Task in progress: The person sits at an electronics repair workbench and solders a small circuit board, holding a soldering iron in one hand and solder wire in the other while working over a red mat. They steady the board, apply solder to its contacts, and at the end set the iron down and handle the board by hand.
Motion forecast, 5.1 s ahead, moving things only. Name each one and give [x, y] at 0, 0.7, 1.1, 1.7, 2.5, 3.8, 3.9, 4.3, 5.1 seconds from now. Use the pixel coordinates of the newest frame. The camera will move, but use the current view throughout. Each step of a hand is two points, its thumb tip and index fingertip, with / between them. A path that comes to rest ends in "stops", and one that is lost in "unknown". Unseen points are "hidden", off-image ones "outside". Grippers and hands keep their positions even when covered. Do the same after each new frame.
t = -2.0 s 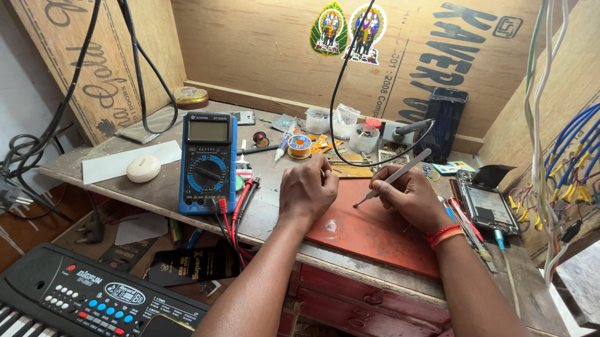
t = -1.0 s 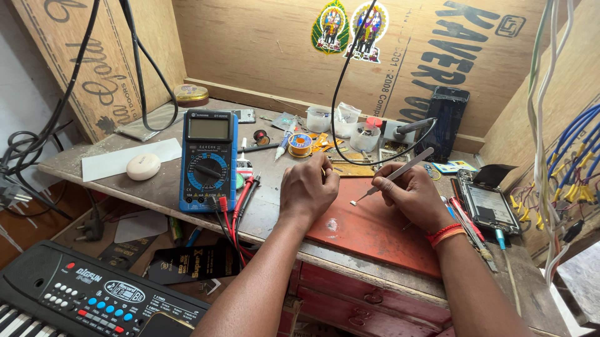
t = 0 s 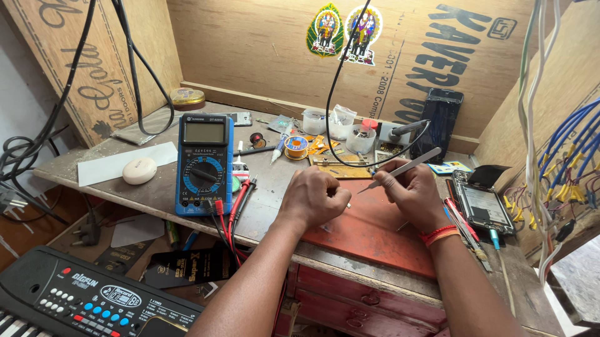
silver metal tweezers: [400, 169] [487, 161] [415, 165] [432, 163] [457, 159] [394, 174] stops
small red screwdriver with white cap: hidden [420, 221] [420, 221] [411, 224] [394, 189] [320, 180] [322, 181] [326, 183] [328, 185]
left hand: [341, 191]/[330, 201] [346, 190]/[335, 195] [344, 190]/[330, 197] [387, 209]/[374, 209] [369, 194]/[356, 190] [334, 166]/[332, 191] [340, 166]/[336, 192] [344, 169]/[340, 189] [346, 172]/[339, 192]
right hand: [378, 174]/[378, 177] [471, 153]/[457, 181] [399, 156]/[402, 174] [416, 151]/[413, 165] [448, 145]/[423, 163] [374, 186]/[371, 184] [375, 186]/[372, 184] [376, 190]/[370, 188] [377, 193]/[371, 189]

